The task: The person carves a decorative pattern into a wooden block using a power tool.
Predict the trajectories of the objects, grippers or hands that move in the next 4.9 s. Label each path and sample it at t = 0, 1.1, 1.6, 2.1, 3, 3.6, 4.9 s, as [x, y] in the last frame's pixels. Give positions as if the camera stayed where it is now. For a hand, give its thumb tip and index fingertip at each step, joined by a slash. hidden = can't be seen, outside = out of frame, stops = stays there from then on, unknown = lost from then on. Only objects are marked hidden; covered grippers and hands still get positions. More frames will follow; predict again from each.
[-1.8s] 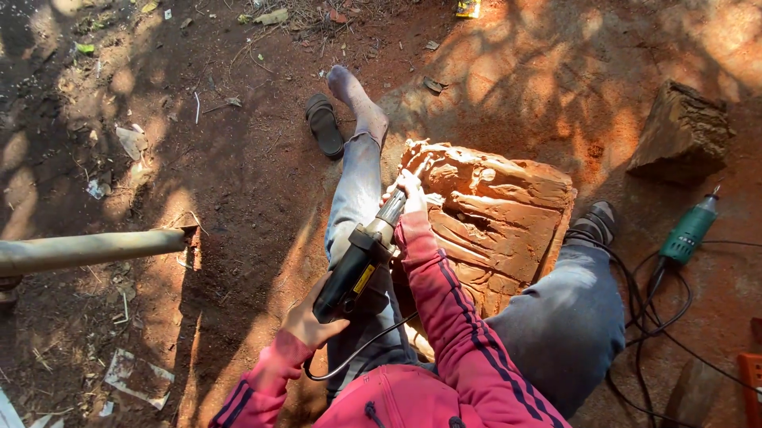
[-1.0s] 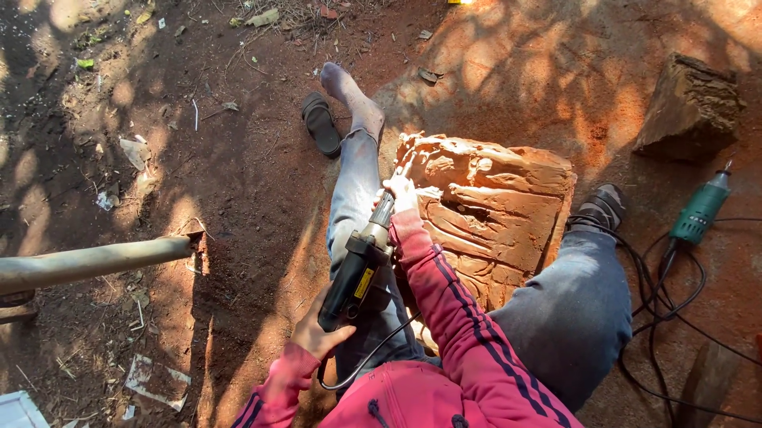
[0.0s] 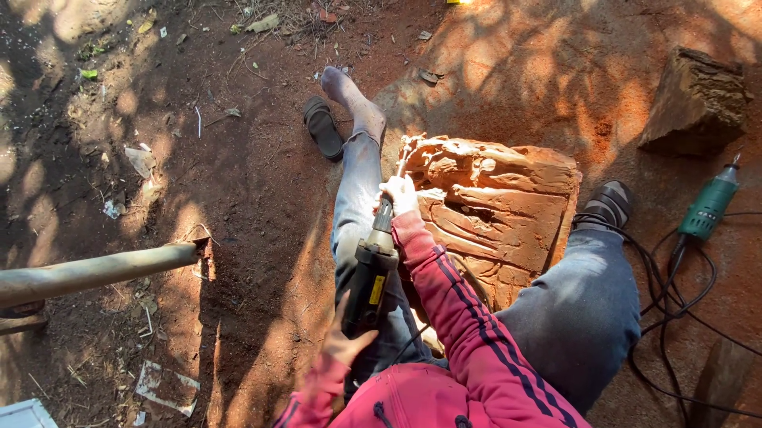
black electric die grinder: [370, 276] [380, 276] [380, 279] [356, 258] [348, 277] [370, 294] [372, 299]
left hand: [376, 331]/[350, 290] [388, 332]/[360, 295] [386, 335]/[360, 298] [354, 319]/[326, 270] [346, 344]/[319, 295] [373, 355]/[347, 311] [369, 362]/[344, 316]
right hand: [382, 182]/[390, 185] [382, 188]/[388, 191] [383, 191]/[392, 185] [385, 170]/[382, 178] [375, 189]/[379, 193] [379, 206]/[389, 201] [391, 211]/[392, 216]

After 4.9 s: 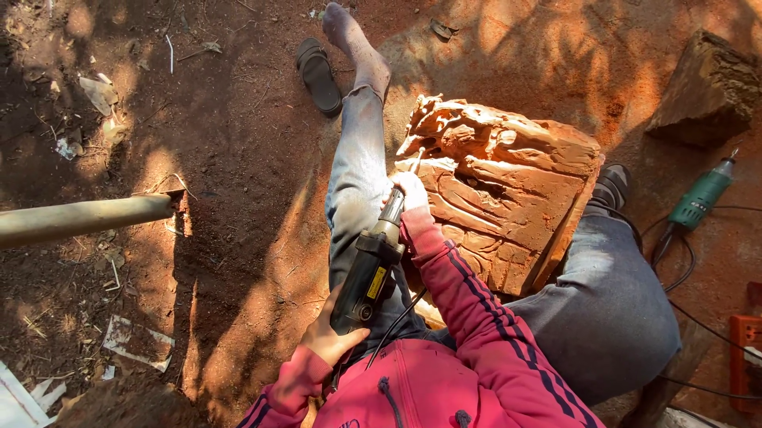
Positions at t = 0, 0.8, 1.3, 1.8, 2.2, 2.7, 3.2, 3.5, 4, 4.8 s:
black electric die grinder: [370, 269] [370, 268] [362, 267] [366, 261] [359, 270] [371, 260] [370, 266] [371, 267] [370, 268] [377, 252]
left hand: [366, 332]/[341, 284] [366, 331]/[341, 283] [360, 332]/[334, 283] [363, 324]/[337, 276] [357, 334]/[332, 285] [366, 321]/[341, 273] [368, 329]/[344, 283] [371, 328]/[346, 280] [371, 329]/[346, 284] [372, 314]/[348, 268]
right hand: [395, 177]/[395, 182] [398, 176]/[392, 184] [385, 176]/[388, 179] [394, 171]/[394, 174] [380, 180]/[387, 175] [397, 170]/[394, 175] [391, 173]/[397, 178] [389, 173]/[394, 171] [386, 173]/[390, 170] [406, 159]/[401, 162]

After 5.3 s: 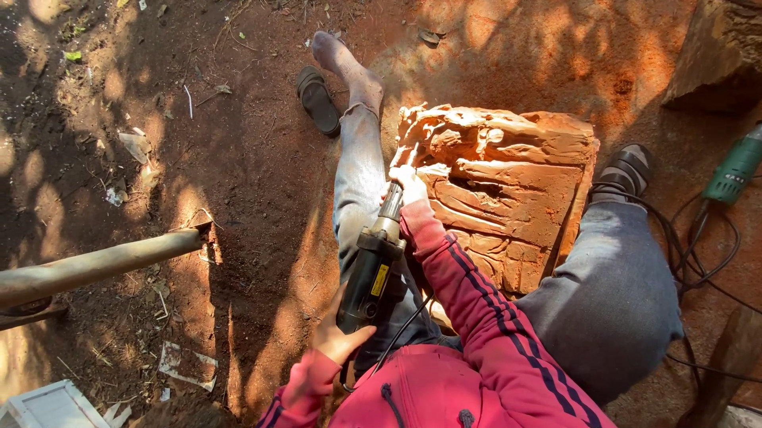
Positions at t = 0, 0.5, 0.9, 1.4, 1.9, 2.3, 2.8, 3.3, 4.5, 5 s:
black electric die grinder: [371, 266] [357, 248] [347, 251] [356, 246] [348, 261] [356, 252] [358, 256] [373, 278] [403, 273] [397, 278]
left hand: [373, 327]/[345, 282] [351, 313]/[325, 261] [340, 316]/[319, 264] [349, 309]/[328, 254] [343, 328]/[317, 278] [352, 318]/[327, 267] [353, 320]/[328, 268] [375, 340]/[349, 293] [400, 335]/[377, 289] [394, 341]/[373, 295]
right hand: [392, 171]/[395, 175] [398, 159]/[396, 163] [392, 161]/[387, 168] [399, 157]/[396, 162] [383, 169]/[383, 173] [395, 162]/[388, 169] [393, 164]/[391, 168] [388, 180]/[395, 171] [420, 177]/[428, 177] [413, 186]/[418, 182]

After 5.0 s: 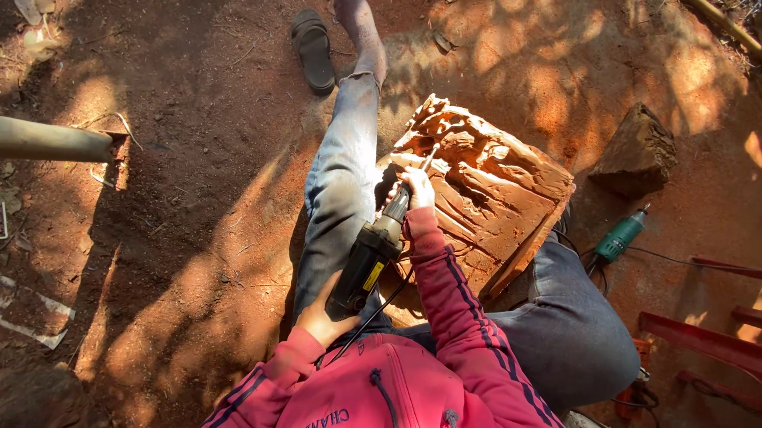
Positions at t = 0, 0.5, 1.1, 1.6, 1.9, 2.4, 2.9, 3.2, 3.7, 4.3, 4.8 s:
black electric die grinder: [368, 259] [377, 243] [367, 258] [363, 255] [346, 254] [346, 259] [359, 264] [361, 265] [355, 268] [359, 268] [347, 272]
left hand: [358, 321]/[341, 271] [374, 298]/[352, 252] [362, 319]/[341, 269] [355, 316]/[336, 267] [336, 316]/[315, 264] [333, 321]/[316, 269] [343, 322]/[329, 268] [346, 325]/[332, 271] [343, 328]/[330, 276] [343, 327]/[327, 274] [338, 335]/[317, 284]
right hand: [404, 175]/[408, 173] [406, 158]/[409, 162] [396, 173]/[403, 177] [401, 167]/[395, 173] [384, 167]/[384, 173] [383, 173]/[387, 171] [409, 183]/[409, 179] [406, 185]/[407, 178] [398, 185]/[400, 177] [407, 187]/[407, 179] [383, 181]/[383, 179]

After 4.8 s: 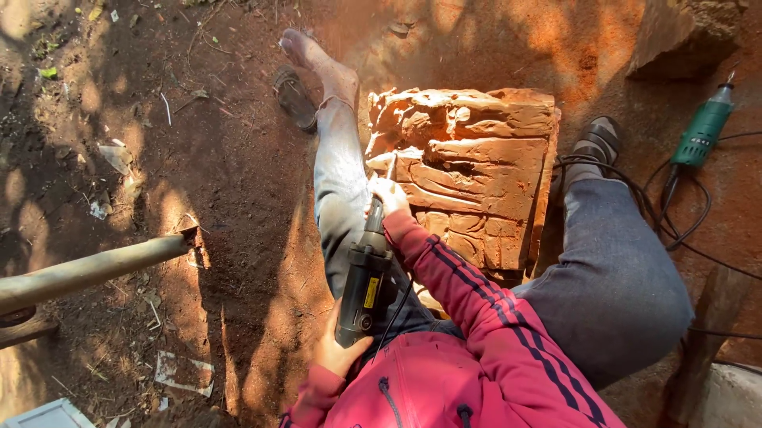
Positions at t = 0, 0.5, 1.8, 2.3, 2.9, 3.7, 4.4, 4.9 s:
black electric die grinder: [363, 279] [359, 270] [362, 269] [359, 274] [360, 265] [363, 263] [364, 271] [339, 267]
left hand: [368, 340]/[340, 299] [355, 330]/[333, 285] [360, 327]/[338, 283] [362, 334]/[336, 293] [355, 321]/[336, 277] [357, 318]/[340, 274] [366, 328]/[341, 287] [335, 330]/[312, 280]
right hand: [370, 185]/[373, 182] [380, 181]/[381, 176] [387, 179]/[391, 172] [369, 181]/[374, 183] [383, 179]/[389, 172] [391, 176]/[390, 171] [375, 177]/[373, 188] [370, 176]/[370, 183]

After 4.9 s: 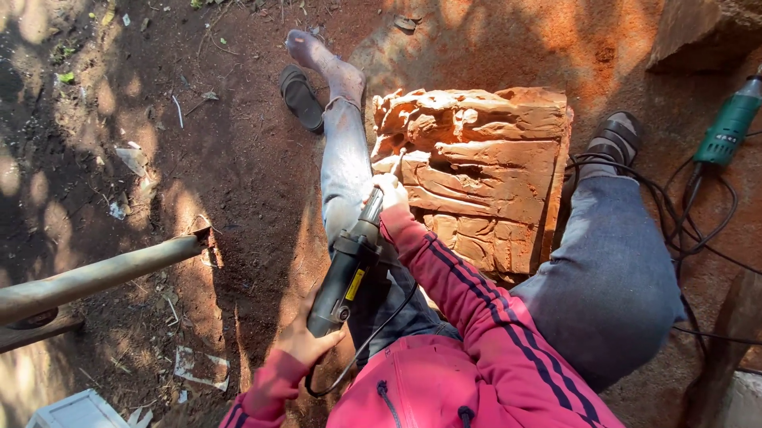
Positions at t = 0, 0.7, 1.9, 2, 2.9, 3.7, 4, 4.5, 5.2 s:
black electric die grinder: [345, 270] [323, 266] [388, 264] [385, 265] [360, 241] [376, 235] [378, 229] [389, 242] [416, 243]
left hand: [341, 334]/[318, 283] [319, 331]/[295, 276] [385, 326]/[363, 277] [378, 327]/[357, 277] [337, 304]/[328, 246] [360, 301]/[345, 244] [363, 294]/[348, 234] [378, 307]/[358, 250] [409, 307]/[388, 257]
right hand: [377, 178]/[377, 184] [379, 205]/[376, 205] [425, 169]/[426, 162] [419, 170]/[420, 163] [426, 156]/[424, 158] [430, 145]/[424, 154] [433, 137]/[428, 144] [440, 148]/[440, 140] [450, 150]/[451, 149]

